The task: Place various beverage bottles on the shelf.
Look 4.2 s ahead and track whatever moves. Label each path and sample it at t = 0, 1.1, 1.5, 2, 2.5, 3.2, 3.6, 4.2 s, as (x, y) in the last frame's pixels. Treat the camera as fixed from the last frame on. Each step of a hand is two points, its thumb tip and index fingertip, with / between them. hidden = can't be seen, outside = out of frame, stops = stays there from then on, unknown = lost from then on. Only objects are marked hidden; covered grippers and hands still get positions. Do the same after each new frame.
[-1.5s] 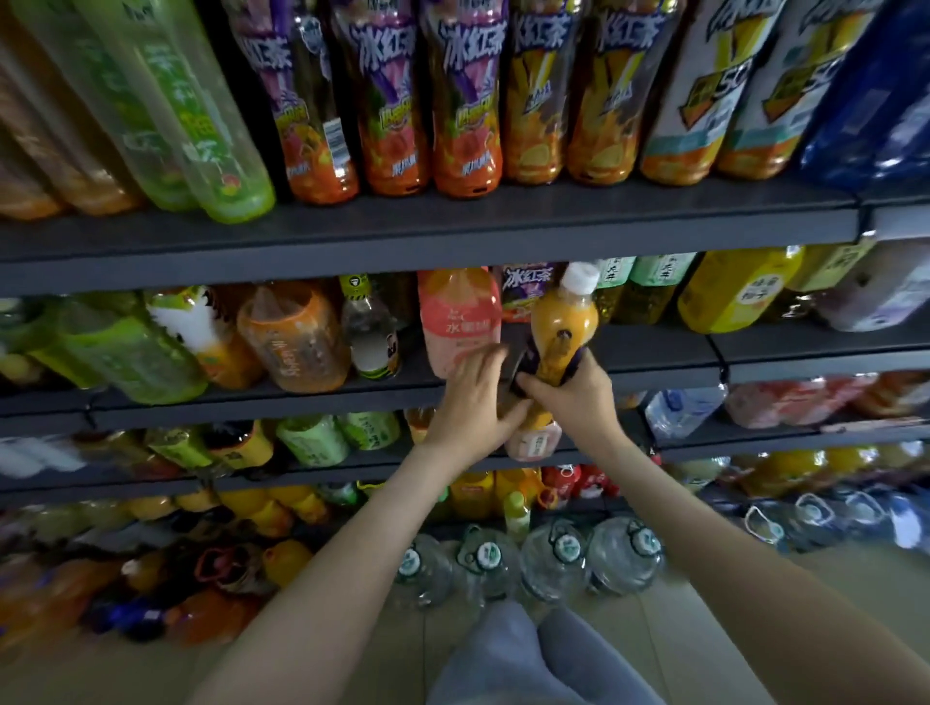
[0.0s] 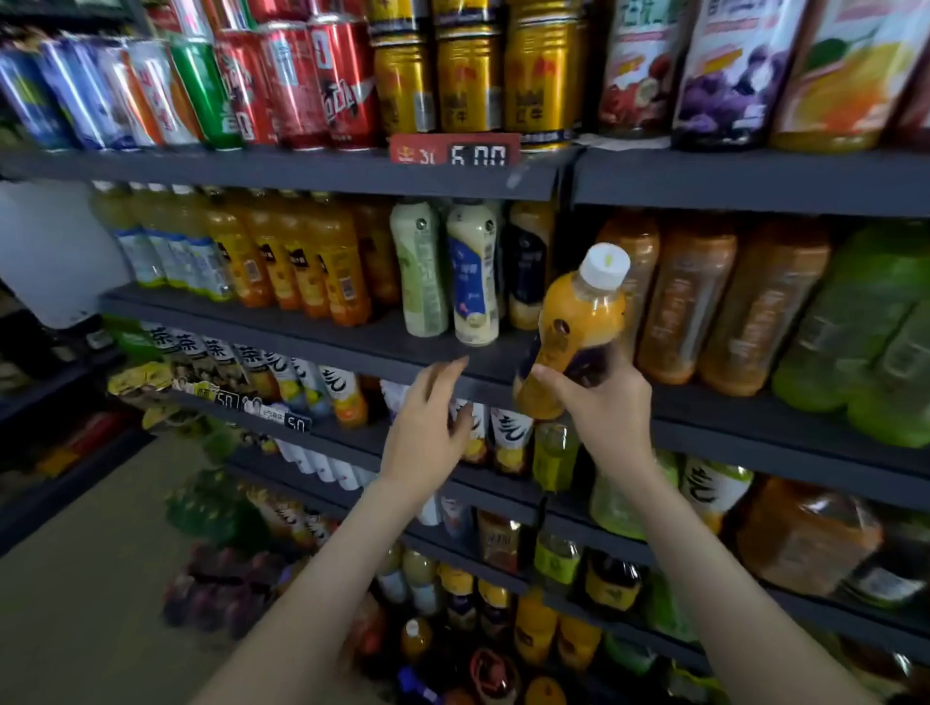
orange bottle with navy label: (573, 334) (526, 278) (525, 274) (525, 274) (525, 274) (525, 274) (525, 274) hidden
yellow-label lemon soda water bottle: (555, 454) (555, 454) (555, 454) (555, 454) (558, 443) (514, 481) (675, 553) outside
left hand: (470, 400)/(466, 353) (434, 319)/(398, 255) (421, 355)/(424, 337) (437, 457)/(456, 438) (473, 479)/(489, 457) (505, 527)/(516, 485) (659, 610)/(648, 554) outside
right hand: (538, 364)/(569, 343) (496, 320)/(553, 295) (497, 357)/(524, 333) (500, 462)/(516, 446) (530, 453)/(586, 443) (484, 500)/(512, 473) (625, 537)/(707, 546) outside

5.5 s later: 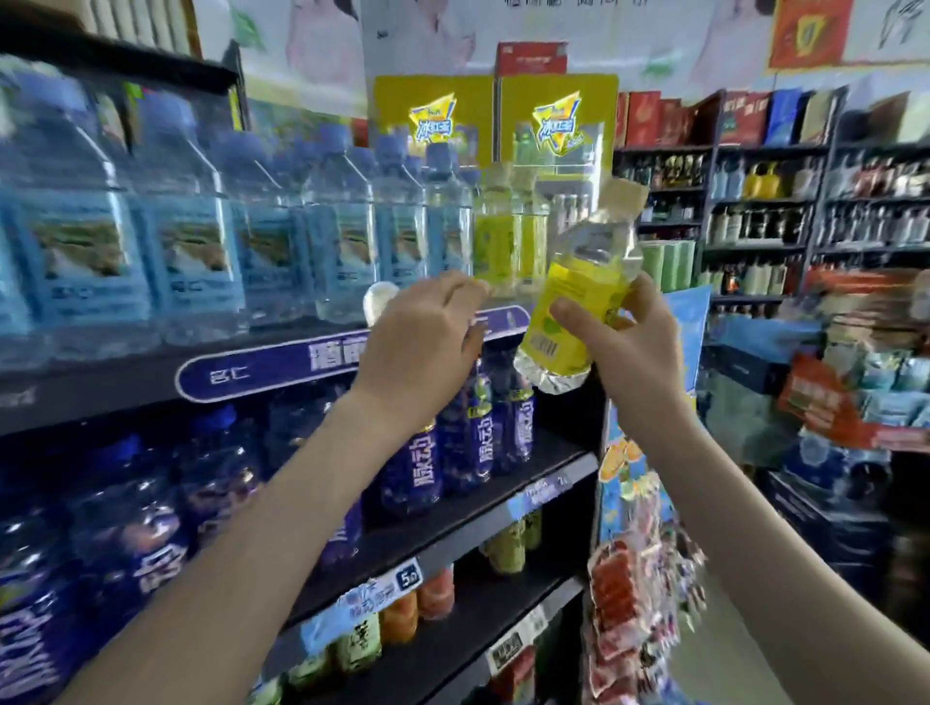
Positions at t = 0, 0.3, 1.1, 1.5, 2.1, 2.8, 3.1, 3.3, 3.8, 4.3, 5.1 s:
yellow-label lemon soda water bottle: (578, 291) (632, 238) (559, 230) (587, 226) hidden hidden hidden hidden hidden hidden hidden
left hand: (469, 332)/(477, 295) (524, 275)/(530, 227) (541, 268)/(522, 191) (538, 290)/(524, 272) outside unknown
right hand: (550, 301)/(584, 277) (607, 239)/(635, 231) (539, 257)/(538, 252) (581, 283)/(584, 257) outside unknown

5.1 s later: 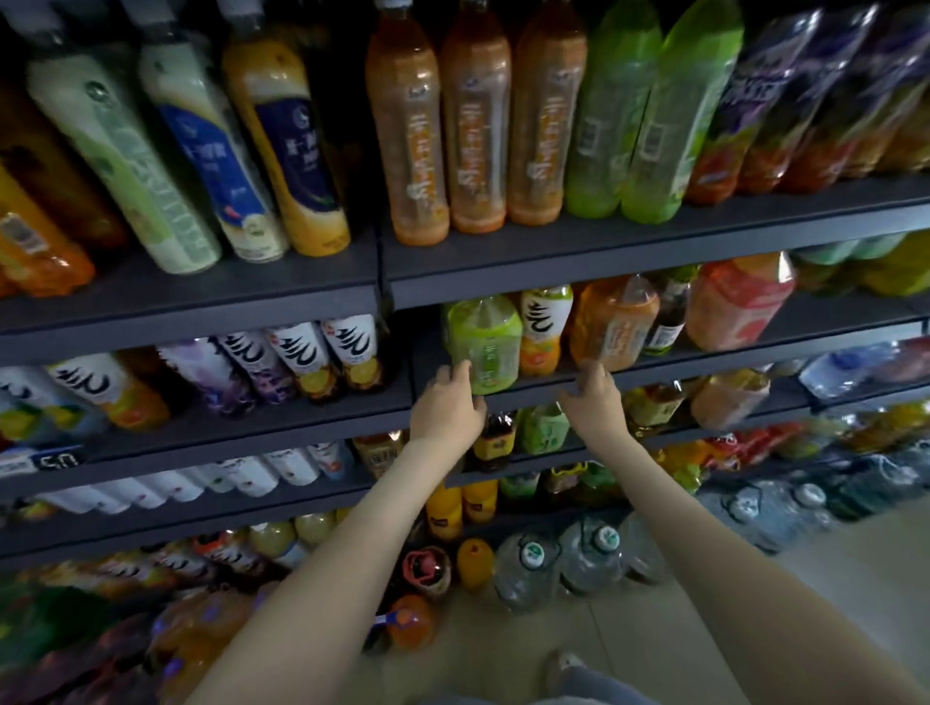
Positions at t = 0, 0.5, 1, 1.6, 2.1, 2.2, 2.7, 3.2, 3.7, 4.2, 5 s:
black-capped orange drink bottle with white label: (543, 329) (544, 313) (558, 324) (438, 281) (248, 308) (194, 289) (121, 408) (165, 408) (161, 377) (159, 388) (159, 388)
left hand: (478, 392)/(464, 357) (501, 384)/(474, 330) (567, 385)/(541, 332) (456, 341)/(422, 295) (230, 382)/(184, 336) (136, 376)/(102, 336) (9, 465)/(12, 428) (82, 465)/(39, 408) (141, 434)/(80, 381) (146, 459)/(101, 398) (528, 460)/(517, 412)
right hand: (560, 385)/(578, 362) (524, 332)/(559, 312) (539, 371)/(555, 320) (412, 350)/(434, 276) (233, 374)/(238, 326) (172, 354)/(179, 310) (88, 452)/(119, 414) (139, 444)/(180, 411) (142, 402)/(192, 370) (147, 426)/(182, 385) (588, 457)/(606, 433)

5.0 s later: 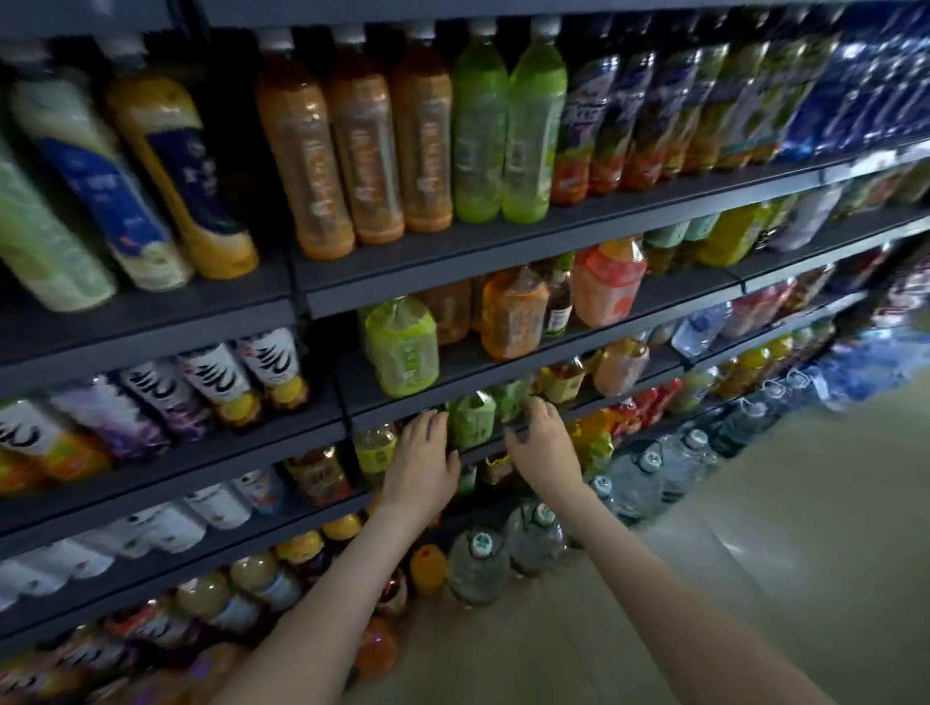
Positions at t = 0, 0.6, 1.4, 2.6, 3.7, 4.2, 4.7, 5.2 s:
clear bottle with striped lime cap: (558, 298) (565, 291) (669, 196) outside outside hidden hidden hidden
left hand: (456, 437)/(440, 397) (525, 364)/(516, 321) (641, 259)/(615, 214) outside (608, 134)/(601, 97) (517, 341)/(490, 321) (453, 400)/(424, 387) (564, 347)/(544, 326)
right hand: (507, 425)/(519, 403) (551, 325)/(572, 300) (639, 249)/(647, 206) outside (653, 116)/(660, 83) (571, 308)/(564, 289) (522, 358)/(526, 346) (608, 321)/(609, 302)

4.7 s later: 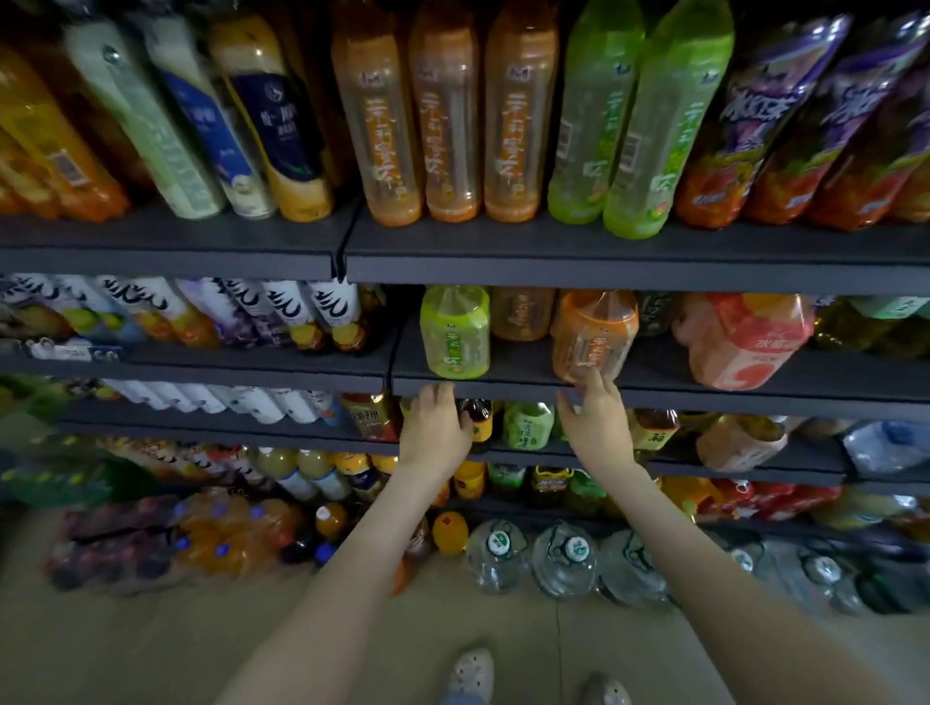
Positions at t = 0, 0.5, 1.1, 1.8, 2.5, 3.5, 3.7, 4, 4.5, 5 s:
large pink bottle with white-lilac label: outside outside outside outside outside outside outside outside (839, 645) (567, 526)
left hand: (464, 406)/(447, 380) (614, 402)/(604, 367) outside outside outside outside outside outside outside/(823, 607) (602, 516)/(547, 493)
right hand: (562, 393)/(576, 381) (687, 394)/(703, 370) outside outside outside outside outside outside outside/(811, 624) (602, 542)/(549, 519)

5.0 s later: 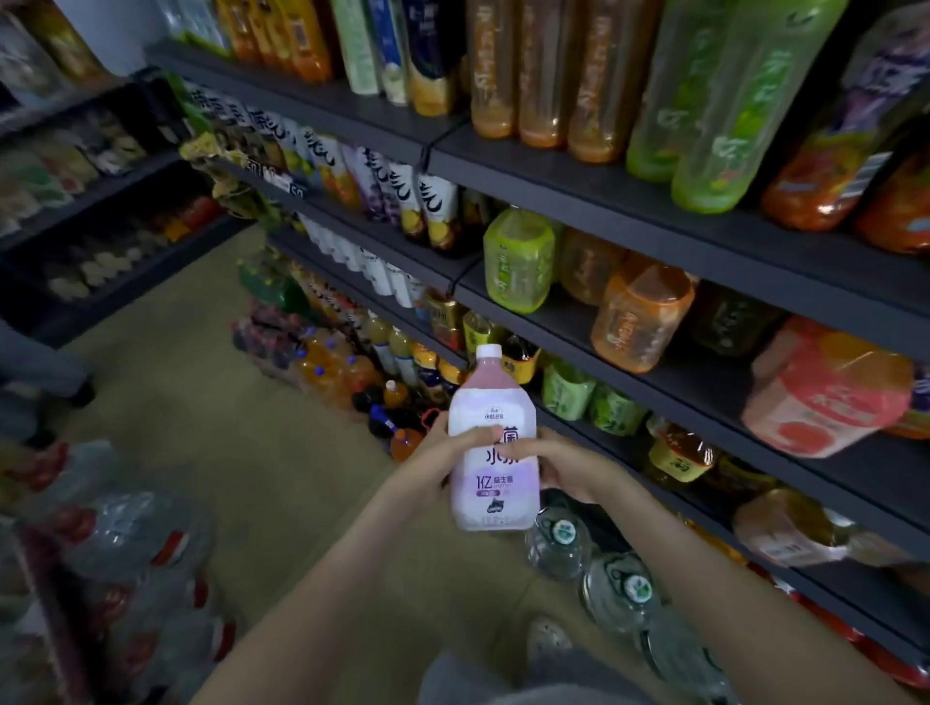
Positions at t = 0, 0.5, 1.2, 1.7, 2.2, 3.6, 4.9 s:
large pink bottle with white-lilac label: (493, 443) (508, 448) (665, 540) (706, 523) (696, 496) (658, 444) (658, 444)
large yellow-label chrysanthemum tea bottle: (677, 455) (677, 455) (677, 455) (692, 447) (604, 449) (650, 532) hidden
left hand: (507, 437)/(494, 412) (517, 442)/(524, 426) (619, 472)/(619, 450) (699, 487)/(676, 422) (619, 484)/(604, 451) (641, 541)/(662, 521) unknown
right hand: (493, 454)/(486, 434) (497, 450)/(501, 436) (645, 549)/(674, 542) (672, 530)/(720, 531) (663, 509)/(710, 503) (648, 523)/(657, 502) unknown

